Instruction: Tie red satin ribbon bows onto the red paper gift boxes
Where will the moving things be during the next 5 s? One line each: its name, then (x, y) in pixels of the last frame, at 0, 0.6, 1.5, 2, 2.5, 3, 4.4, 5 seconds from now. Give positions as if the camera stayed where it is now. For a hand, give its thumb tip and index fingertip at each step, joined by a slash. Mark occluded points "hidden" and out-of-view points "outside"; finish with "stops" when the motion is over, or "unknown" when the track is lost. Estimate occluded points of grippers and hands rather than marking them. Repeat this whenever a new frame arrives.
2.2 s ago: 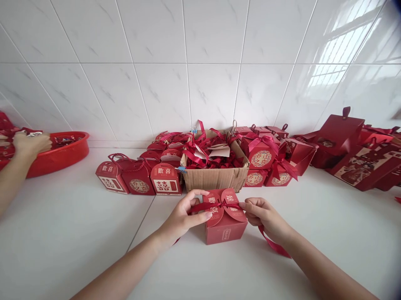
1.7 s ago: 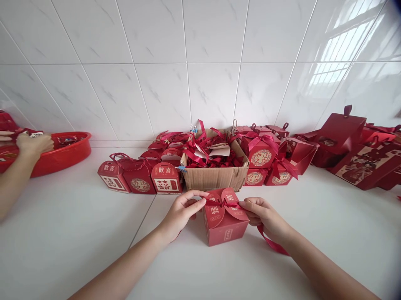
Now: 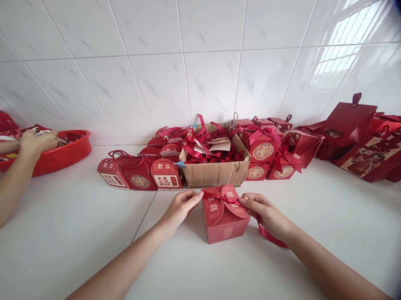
red satin ribbon: (223, 198) (224, 200) (223, 204) (224, 204) (225, 202) (227, 200) (220, 189) (222, 195)
left hand: (204, 192)/(194, 206) (200, 200)/(187, 206) (196, 209)/(185, 213) (196, 207)/(184, 212) (199, 210)/(195, 204) (210, 185)/(212, 185) (226, 196)/(220, 193) (212, 184)/(196, 195)
right hand: (240, 198)/(252, 213) (245, 190)/(261, 205) (248, 195)/(265, 203) (248, 198)/(262, 203) (249, 189)/(252, 209) (248, 196)/(243, 202) (226, 190)/(223, 195) (227, 191)/(225, 197)

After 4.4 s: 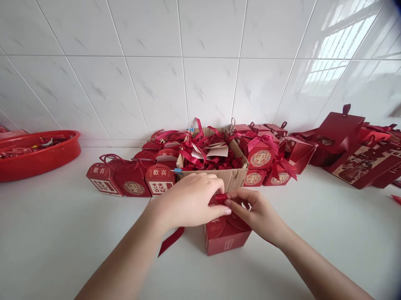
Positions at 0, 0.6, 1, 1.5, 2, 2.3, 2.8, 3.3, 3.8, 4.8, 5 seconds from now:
red satin ribbon: (220, 199) (221, 205) (220, 206) (222, 208) (222, 205) (223, 204) (223, 203) (244, 198) (236, 198) (228, 202) (228, 203)
left hand: (226, 207)/(219, 204) (211, 194)/(194, 205) (213, 204)/(206, 214) (210, 214)/(202, 221) (188, 182)/(188, 208) (217, 223)/(208, 216) (227, 212)/(212, 231) (252, 186)/(252, 195) (226, 201)/(222, 200) (225, 210)/(222, 206) (223, 210)/(220, 208)
right hand: (225, 200)/(222, 205) (227, 201)/(224, 207) (226, 204)/(224, 211) (227, 204)/(228, 214) (228, 203)/(228, 213) (228, 203)/(229, 214) (226, 206)/(223, 211) (225, 213)/(226, 222) (228, 205)/(231, 221) (232, 201)/(242, 203) (231, 204)/(234, 204)

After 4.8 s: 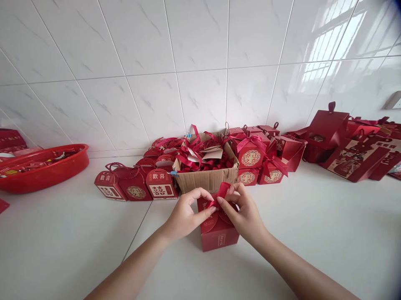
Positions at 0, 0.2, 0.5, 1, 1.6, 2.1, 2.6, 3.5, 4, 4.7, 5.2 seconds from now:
red paper gift box: (218, 227) (219, 227) (218, 226) (219, 228) (219, 227) (219, 228) (219, 228) (216, 233) (216, 244) stops
red satin ribbon: (217, 198) (217, 200) (216, 200) (212, 204) (212, 201) (212, 201) (213, 199) (224, 216) (221, 234) (218, 229) (219, 235)
left hand: (215, 206)/(213, 203) (214, 206)/(212, 205) (211, 208)/(212, 204) (210, 207)/(211, 205) (212, 204)/(210, 202) (211, 203)/(210, 203) (211, 200)/(212, 199) (214, 211)/(213, 213) (207, 221)/(213, 227) (203, 224)/(209, 229) (205, 226)/(215, 228)
right hand: (220, 197)/(230, 199) (220, 200)/(222, 200) (218, 204)/(214, 201) (215, 208)/(212, 207) (215, 207)/(213, 202) (218, 205)/(215, 207) (218, 201)/(216, 208) (224, 194)/(229, 202) (238, 227)/(241, 225) (231, 218)/(223, 223) (234, 222)/(206, 241)

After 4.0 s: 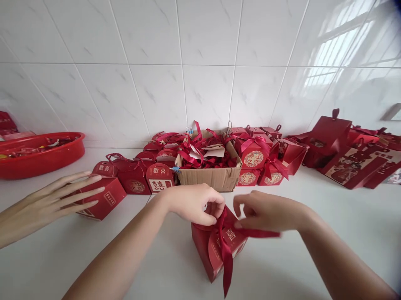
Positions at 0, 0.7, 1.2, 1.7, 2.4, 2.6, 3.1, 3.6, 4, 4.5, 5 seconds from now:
red paper gift box: (219, 242) (220, 241) (218, 242) (219, 242) (219, 239) (220, 237) (221, 236) (221, 217) (223, 214) stops
red satin ribbon: (224, 233) (221, 228) (222, 234) (223, 234) (229, 232) (227, 226) (222, 223) (222, 203) (221, 199) stops
left hand: (211, 220)/(217, 225) (206, 222)/(212, 227) (208, 224)/(218, 226) (212, 229)/(214, 227) (218, 216)/(208, 215) (215, 226)/(201, 224) (224, 213)/(201, 216) (225, 206)/(220, 197) (221, 203)/(224, 191) (219, 207)/(201, 206) (206, 219)/(196, 228)
right hand: (240, 226)/(243, 225) (235, 217)/(227, 222) (237, 222)/(210, 240) (240, 223)/(214, 240) (243, 222)/(221, 236) (244, 219)/(231, 219) (241, 207)/(230, 210) (242, 198)/(230, 199) (233, 198)/(232, 198) (236, 201)/(225, 202) (235, 201)/(225, 209)

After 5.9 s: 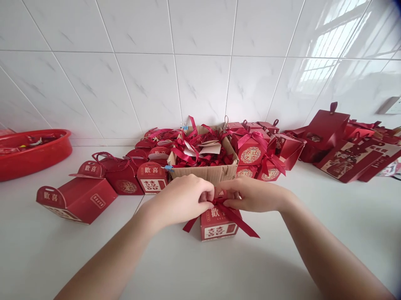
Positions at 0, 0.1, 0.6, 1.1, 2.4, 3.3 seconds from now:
left hand: (213, 204)/(209, 210) (213, 204)/(213, 208) (209, 206)/(214, 215) (209, 184)/(210, 181) (225, 202)/(206, 193) (223, 195)/(206, 192)
right hand: (230, 202)/(220, 206) (231, 202)/(220, 210) (231, 205)/(222, 214) (230, 203)/(215, 211) (233, 196)/(236, 196) (230, 196)/(231, 193)

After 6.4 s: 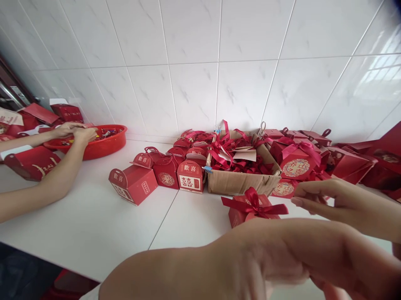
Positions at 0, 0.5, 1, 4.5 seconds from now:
red paper gift box: (251, 213) (251, 213) (261, 227) (335, 173)
red satin ribbon: (254, 206) (254, 206) (272, 220) (338, 151)

